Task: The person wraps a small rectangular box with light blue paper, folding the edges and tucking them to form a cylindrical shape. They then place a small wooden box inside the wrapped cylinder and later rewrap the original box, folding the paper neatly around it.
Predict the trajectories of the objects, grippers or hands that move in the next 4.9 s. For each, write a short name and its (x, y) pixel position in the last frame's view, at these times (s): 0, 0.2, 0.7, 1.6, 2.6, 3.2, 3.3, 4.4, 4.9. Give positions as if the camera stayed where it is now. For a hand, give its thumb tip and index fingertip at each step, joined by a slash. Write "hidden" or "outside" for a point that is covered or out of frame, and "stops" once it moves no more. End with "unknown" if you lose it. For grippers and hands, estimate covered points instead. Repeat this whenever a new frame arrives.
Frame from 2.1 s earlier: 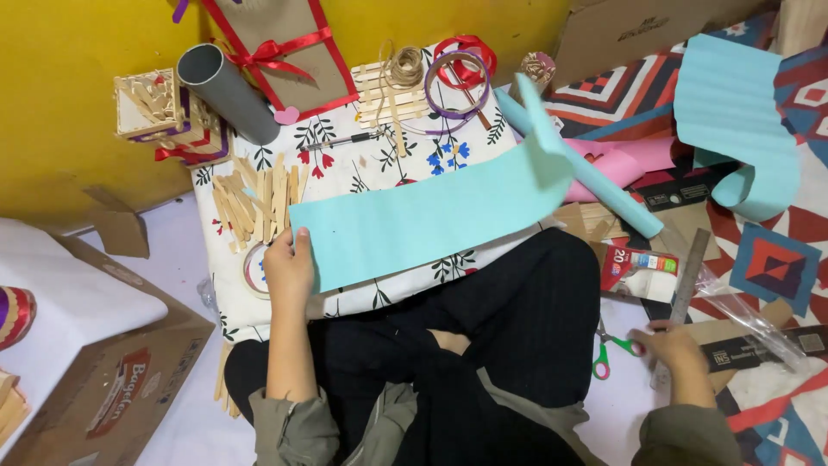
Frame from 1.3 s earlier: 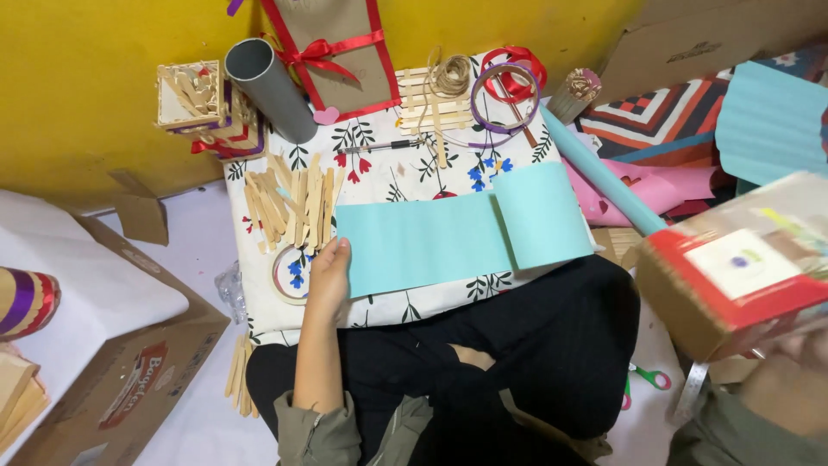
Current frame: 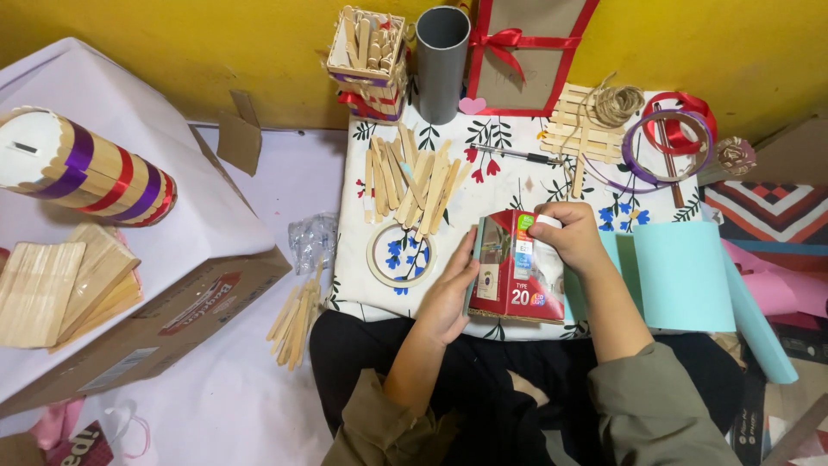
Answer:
light blue paper strip: (624, 276) (626, 280) (656, 280) (629, 260) (588, 225) (590, 219) (594, 224) (674, 241) (502, 214)
small red printed carton box: (517, 268) (522, 269) (532, 261) (543, 263) (531, 262) (546, 272) (552, 273) (616, 329) (477, 296)
left hand: (477, 259)/(477, 228) (483, 263)/(482, 232) (500, 258)/(488, 220) (521, 271)/(497, 221) (540, 273)/(473, 237) (491, 287)/(486, 281) (494, 290)/(493, 288) (554, 341)/(549, 330) (445, 340)/(441, 324)
right hand: (529, 229)/(546, 239) (536, 227)/(548, 236) (554, 230)/(562, 221) (564, 288)/(575, 246) (554, 301)/(556, 286) (571, 320)/(580, 309) (579, 319)/(587, 311) (825, 212)/outside (557, 198)/(574, 191)

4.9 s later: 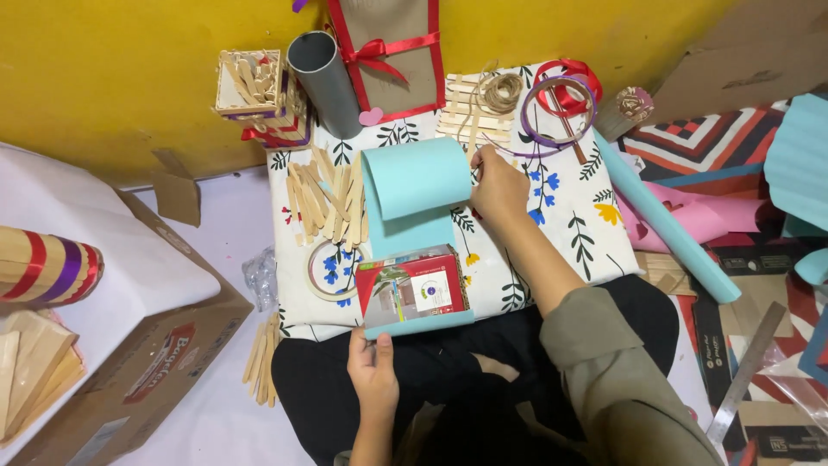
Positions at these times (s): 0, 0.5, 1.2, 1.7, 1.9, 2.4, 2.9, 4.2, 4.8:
light blue paper strip: (414, 207) (439, 203) (430, 210) (428, 208) (429, 208) (427, 211) stops
small red printed carton box: (411, 290) (440, 273) (436, 267) (440, 264) (439, 264) (438, 265) (419, 260) (430, 271) (438, 264)
left hand: (386, 339)/(383, 325) (413, 318)/(415, 314) (413, 306)/(422, 311) (426, 310)/(427, 306) (422, 309)/(424, 306) (420, 303)/(424, 301) (389, 292)/(394, 287) (406, 304)/(405, 296) (412, 290)/(416, 290)
right hand: (464, 181)/(477, 171) (515, 248)/(509, 245) (494, 296)/(498, 291) (493, 289)/(502, 285) (489, 284)/(497, 280) (474, 273)/(472, 268) (496, 307)/(483, 255) (510, 213)/(506, 204) (462, 298)/(464, 277)

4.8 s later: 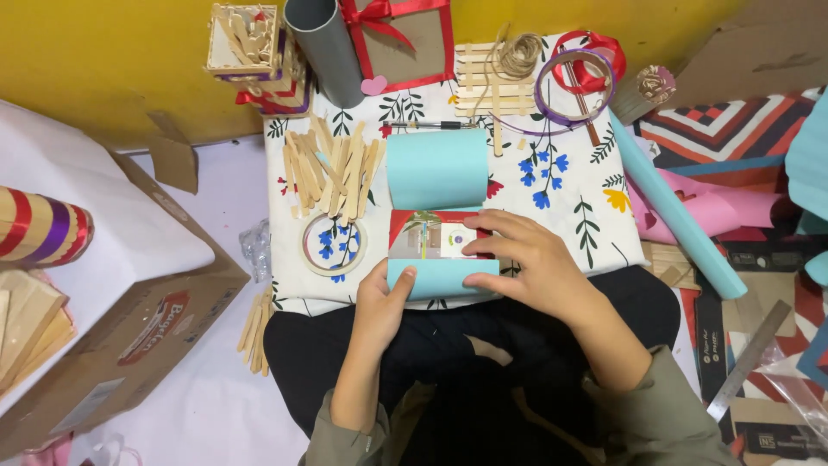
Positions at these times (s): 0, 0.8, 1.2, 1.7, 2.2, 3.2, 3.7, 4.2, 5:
light blue paper strip: (437, 188) (438, 193) (438, 197) (436, 194) (434, 190) (441, 235) (442, 209) (445, 212) (442, 231)
small red printed carton box: (442, 239) (437, 252) (441, 253) (439, 253) (438, 246) (437, 206) hidden hidden hidden
left hand: (413, 265)/(418, 265) (426, 284)/(419, 287) (410, 284)/(415, 257) (419, 278)/(389, 226) (418, 270)/(410, 238) (425, 248)/(418, 246) (392, 175)/(381, 157) (398, 127)/(401, 119) (396, 241)/(393, 221)
right hand: (465, 275)/(469, 253) (468, 278)/(481, 278) (470, 279)/(483, 279) (461, 279)/(467, 268) (465, 299)/(457, 272) (470, 209)/(457, 209) (470, 182)/(461, 186) (466, 191)/(456, 188) (479, 185)/(478, 178)

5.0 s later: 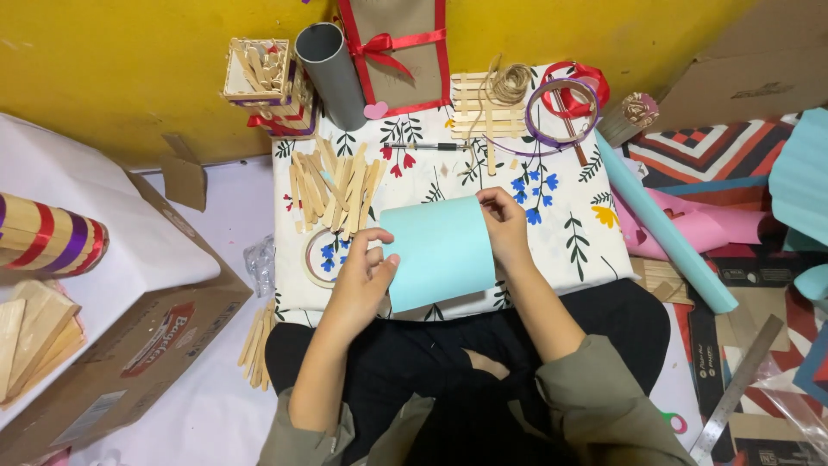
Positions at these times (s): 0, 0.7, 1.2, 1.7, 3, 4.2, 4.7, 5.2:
left hand: (393, 260)/(390, 241) (396, 280)/(394, 277) (398, 282)/(392, 279) (400, 284)/(394, 286) (409, 285)/(415, 256) (397, 259)/(399, 258) (387, 252)/(412, 242) (401, 242)/(410, 238)
right hand: (472, 208)/(472, 203) (487, 213)/(480, 214) (485, 221)/(482, 219) (472, 300)/(474, 289) (484, 256)/(486, 243) (491, 274)/(497, 258) (491, 273)/(496, 260) (479, 269)/(491, 259)

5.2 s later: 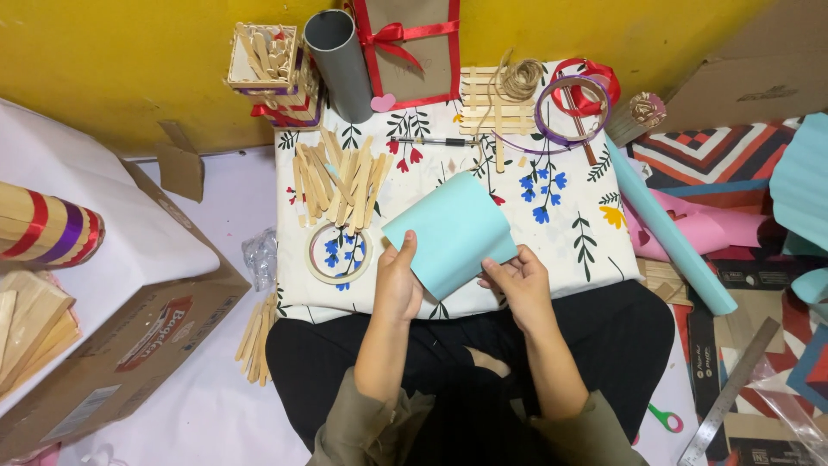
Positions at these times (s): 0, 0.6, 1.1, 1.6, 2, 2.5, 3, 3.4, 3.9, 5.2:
light blue paper strip: (450, 234) (428, 270) (445, 274) (452, 249) (472, 236) (475, 233) (472, 237) (478, 245) (478, 245) (430, 255)
small red printed carton box: hidden (485, 263) (490, 263) (507, 252) hidden hidden hidden hidden hidden (476, 248)
left hand: (408, 234)/(417, 230) (410, 246)/(429, 240) (435, 245)/(453, 242) (424, 241)/(433, 232) (441, 267)/(438, 253) (451, 276)/(444, 251) (448, 276)/(446, 251) (444, 276)/(452, 261) (462, 284)/(463, 274) (415, 270)/(423, 240)
right hand: (487, 262)/(499, 253) (485, 332)/(526, 210) (480, 317)/(556, 206) (522, 313)/(543, 214) (524, 273)/(536, 228) (531, 252)/(540, 228) (525, 253)/(533, 229) (528, 266)/(537, 243) (527, 276)/(536, 251) (483, 299)/(488, 294)

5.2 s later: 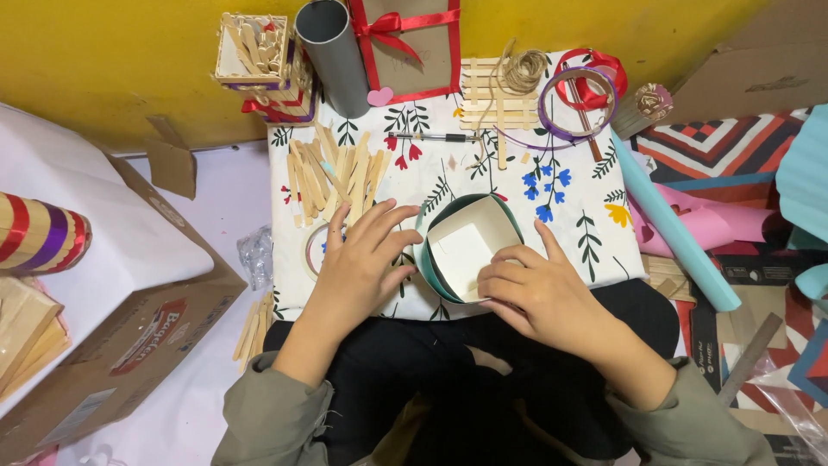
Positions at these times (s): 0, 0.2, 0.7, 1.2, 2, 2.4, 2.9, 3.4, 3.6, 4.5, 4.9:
light blue paper strip: (427, 256) (426, 257) (427, 255) (429, 255) (464, 249) (464, 267) (469, 267) (473, 267) (476, 258) (477, 286) (472, 280)
small red printed carton box: (474, 249) (472, 249) (468, 223) (462, 221) hidden hidden hidden hidden hidden (477, 245) (474, 241)
left hand: (411, 271)/(420, 241) (415, 268)/(424, 251) (418, 255)/(422, 245) (418, 238)/(414, 232) (393, 281)/(392, 240) (467, 312)/(405, 231) (460, 285)/(426, 251) (455, 272)/(420, 236) (457, 287)/(413, 235) (484, 303)/(438, 210) (476, 300)/(435, 209)
right hand: (481, 300)/(486, 295) (470, 311)/(484, 299) (441, 263)/(456, 264) (452, 266)/(471, 272) (531, 276)/(524, 275) (509, 299)/(500, 293) (516, 307)/(516, 269) (508, 270)/(506, 252) (505, 284)/(505, 271) (479, 291)/(544, 200) (476, 296)/(484, 219)

